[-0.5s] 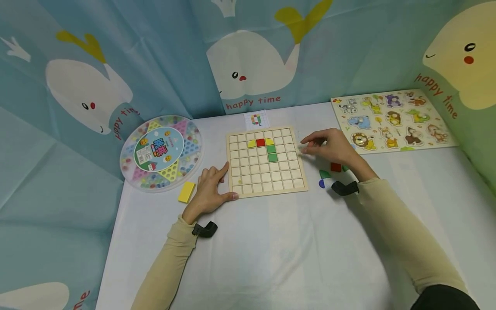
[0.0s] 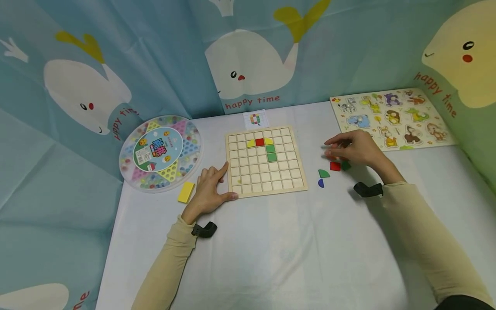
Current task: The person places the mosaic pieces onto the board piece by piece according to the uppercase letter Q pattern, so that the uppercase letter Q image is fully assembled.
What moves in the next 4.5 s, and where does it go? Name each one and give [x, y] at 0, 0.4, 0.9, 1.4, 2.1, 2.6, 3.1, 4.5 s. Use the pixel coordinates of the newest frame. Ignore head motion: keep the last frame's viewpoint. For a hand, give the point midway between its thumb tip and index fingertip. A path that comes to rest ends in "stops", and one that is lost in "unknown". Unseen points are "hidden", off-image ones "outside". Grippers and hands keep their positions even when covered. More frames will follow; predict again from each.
orange square tile: [331, 154] [331, 155] [332, 155] [331, 152] [315, 146] [299, 146] [288, 145] [259, 148]
right hand: [336, 149] [343, 155] [345, 156] [344, 152] [324, 145] [309, 146] [299, 143] [269, 148]

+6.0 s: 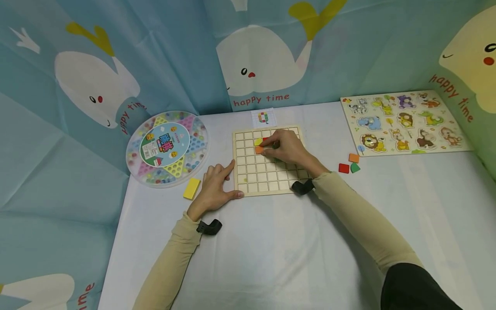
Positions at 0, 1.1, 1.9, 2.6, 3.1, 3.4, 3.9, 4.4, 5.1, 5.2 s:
orange square tile: [353, 158] [353, 158] [354, 158] [354, 158] [355, 160] [355, 159] [345, 152] [327, 149] [306, 145] [302, 144]
right hand: [272, 150] [311, 153] [357, 157] [363, 159] [364, 160] [366, 160] [354, 149] [335, 148] [315, 143] [312, 143]

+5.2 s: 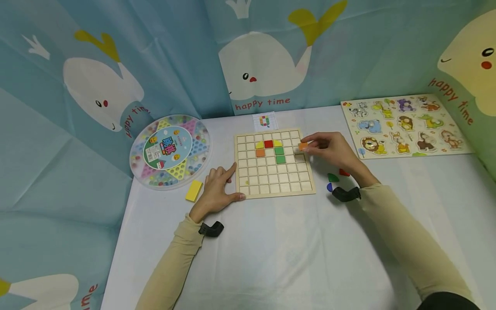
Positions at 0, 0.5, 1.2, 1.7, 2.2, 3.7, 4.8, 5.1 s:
orange square tile: [303, 146] [289, 150] [269, 155] [263, 158] stops
right hand: [313, 146] [300, 150] [280, 156] [272, 159] [270, 161] [301, 157] [340, 179] [341, 178]

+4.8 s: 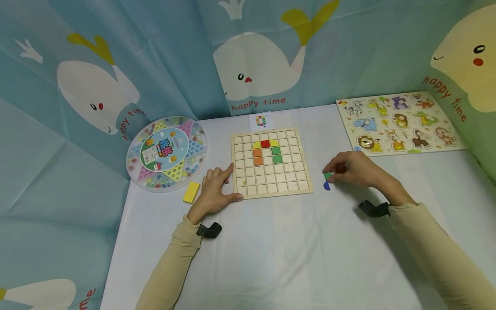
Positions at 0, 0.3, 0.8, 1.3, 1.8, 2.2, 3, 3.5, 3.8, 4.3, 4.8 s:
green quarter-circle tile: [328, 176] [328, 174] [323, 162] [311, 160] [295, 158] [284, 159] [264, 165] [260, 168] stops
right hand: [337, 178] [337, 177] [330, 164] [319, 161] [302, 159] [294, 160] [274, 167] [269, 171] stops

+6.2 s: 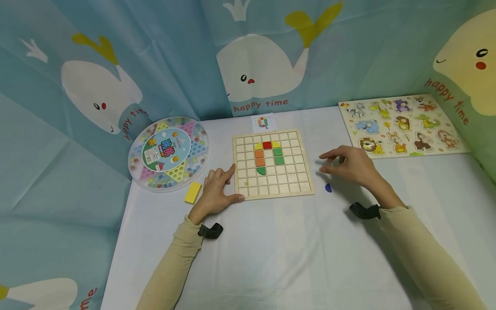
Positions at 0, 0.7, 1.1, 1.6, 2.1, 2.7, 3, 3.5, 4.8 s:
red square tile: hidden [343, 173] [341, 172] [332, 164] [310, 162] [287, 163] [280, 166] [273, 169] [271, 170]
right hand: [330, 165] [355, 175] [352, 172] [341, 164] [321, 162] [297, 164] [291, 167] [283, 171] [283, 172]

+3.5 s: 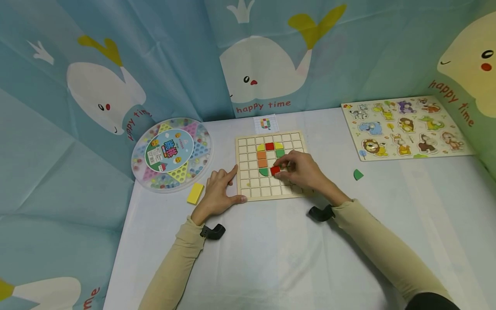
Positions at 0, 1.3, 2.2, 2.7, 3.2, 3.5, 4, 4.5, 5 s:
green quarter-circle tile: [358, 175] [358, 175] hidden hidden [359, 172] [357, 173] [350, 170] [346, 171] [331, 166]
right hand: [285, 172] [285, 173] [323, 166] [363, 168] [367, 174] [365, 175] [358, 171] [353, 166] [340, 166]

